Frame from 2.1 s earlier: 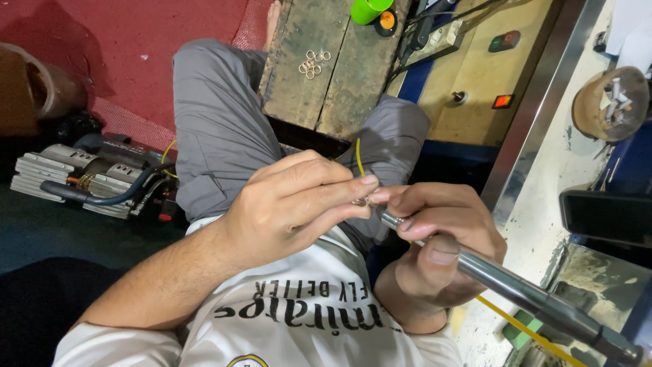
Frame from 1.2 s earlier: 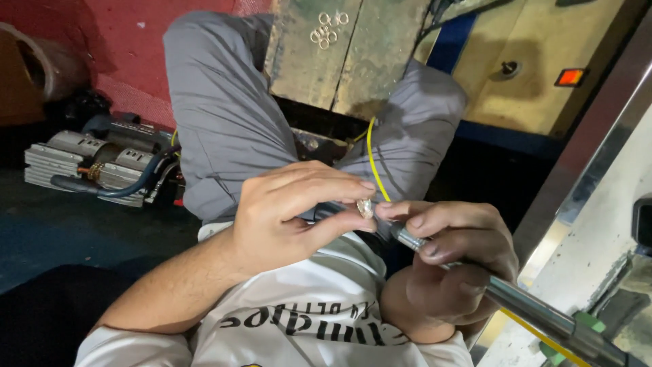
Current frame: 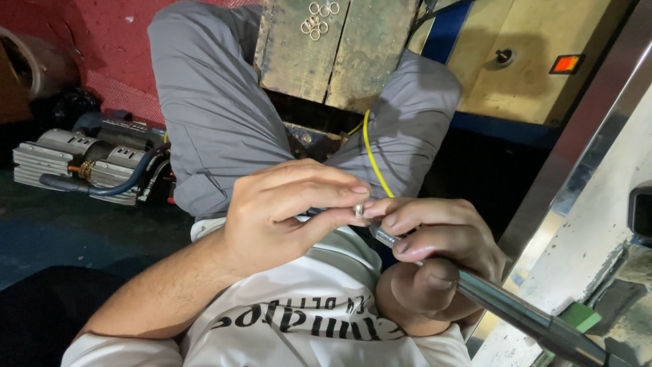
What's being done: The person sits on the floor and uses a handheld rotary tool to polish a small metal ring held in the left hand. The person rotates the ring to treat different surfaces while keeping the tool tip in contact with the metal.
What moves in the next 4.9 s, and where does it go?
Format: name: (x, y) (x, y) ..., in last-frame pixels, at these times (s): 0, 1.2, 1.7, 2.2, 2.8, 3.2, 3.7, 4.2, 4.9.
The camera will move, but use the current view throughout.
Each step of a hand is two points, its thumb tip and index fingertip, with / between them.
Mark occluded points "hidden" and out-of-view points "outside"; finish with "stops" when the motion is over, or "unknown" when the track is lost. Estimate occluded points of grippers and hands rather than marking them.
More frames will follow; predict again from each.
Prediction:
right hand: (447, 270)/(406, 248) (444, 263)/(404, 245) (445, 259)/(401, 242) (436, 260)/(399, 237) (437, 256)/(402, 238) (440, 256)/(401, 236) (443, 256)/(404, 238) (443, 261)/(400, 241) (449, 260)/(408, 241)

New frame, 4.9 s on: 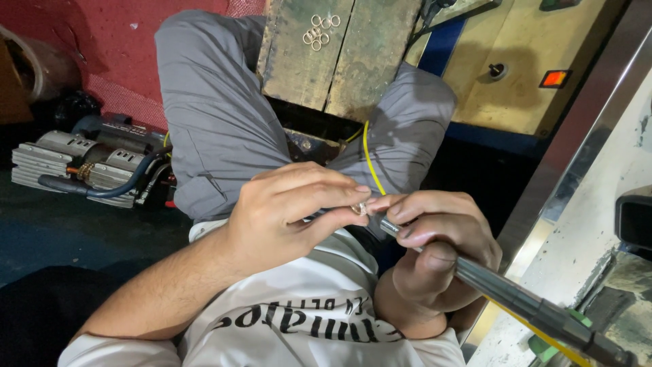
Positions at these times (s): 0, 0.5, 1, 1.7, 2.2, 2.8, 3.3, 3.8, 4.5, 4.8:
metal rotary tool handpiece: (493, 284) (499, 286) (491, 293) (498, 295) (497, 298) (498, 298) (498, 299) (493, 299) stops
right hand: (450, 252)/(409, 238) (459, 259)/(414, 239) (455, 272)/(412, 247) (459, 271)/(418, 246) (458, 271)/(418, 253) (461, 277)/(418, 250) (461, 272)/(418, 254) (456, 275)/(412, 250) (453, 273)/(410, 246) (449, 271)/(409, 247)

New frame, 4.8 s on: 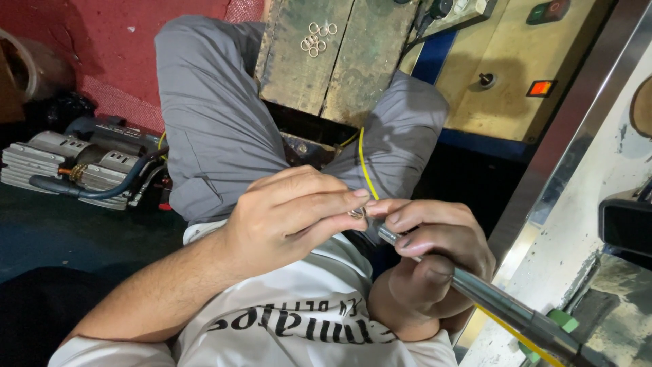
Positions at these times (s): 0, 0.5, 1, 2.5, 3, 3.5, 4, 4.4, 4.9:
right hand: (445, 266)/(406, 246) (449, 264)/(410, 243) (452, 260)/(411, 244) (453, 268)/(410, 246) (452, 266)/(410, 252) (451, 271)/(412, 255) (450, 272)/(409, 254) (446, 275)/(407, 252) (439, 280)/(404, 255)

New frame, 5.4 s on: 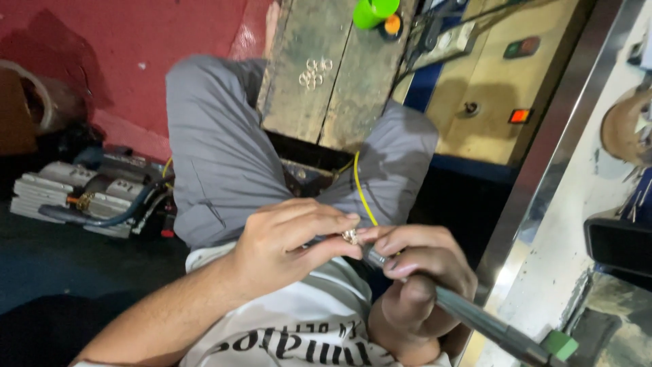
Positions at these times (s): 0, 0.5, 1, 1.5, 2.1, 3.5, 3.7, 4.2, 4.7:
small metal ring: (350, 236) (353, 235) (350, 235) (348, 232) (348, 232) (329, 231) (328, 235) (346, 242) (354, 236)
metal rotary tool handpiece: (464, 311) (467, 305) (466, 307) (461, 305) (460, 306) (468, 282) (475, 283) (491, 294) (466, 303)
left hand: (361, 258)/(350, 228) (360, 258)/(351, 225) (358, 259)/(349, 225) (359, 256)/(346, 225) (359, 257)/(345, 226) (319, 255)/(339, 221) (316, 258)/(336, 223) (356, 260)/(353, 235) (358, 250)/(357, 226)
right hand: (427, 286)/(389, 269) (434, 281)/(395, 265) (435, 283)/(395, 265) (432, 283)/(393, 266) (427, 285)/(390, 268) (454, 266)/(467, 260) (451, 259)/(478, 252) (465, 291)/(419, 263) (446, 297)/(404, 268)

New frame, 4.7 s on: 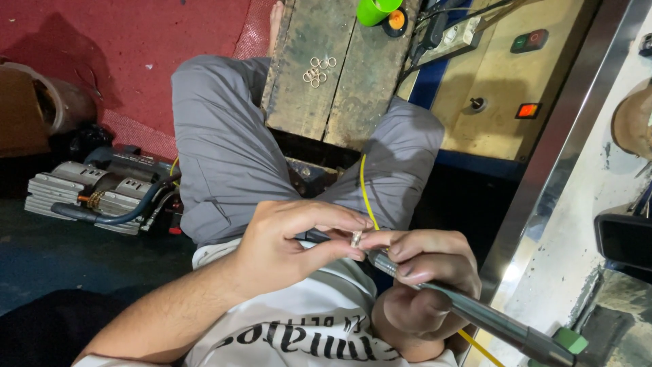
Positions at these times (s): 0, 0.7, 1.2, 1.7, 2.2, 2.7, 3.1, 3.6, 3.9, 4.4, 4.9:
right hand: (449, 302)/(407, 272) (440, 297)/(404, 274) (443, 297)/(404, 274) (443, 296)/(406, 268) (443, 294)/(403, 268) (442, 292)/(404, 271) (443, 291)/(402, 269) (443, 293)/(404, 264) (443, 291)/(403, 264) (439, 292)/(402, 266) (437, 290)/(399, 271)

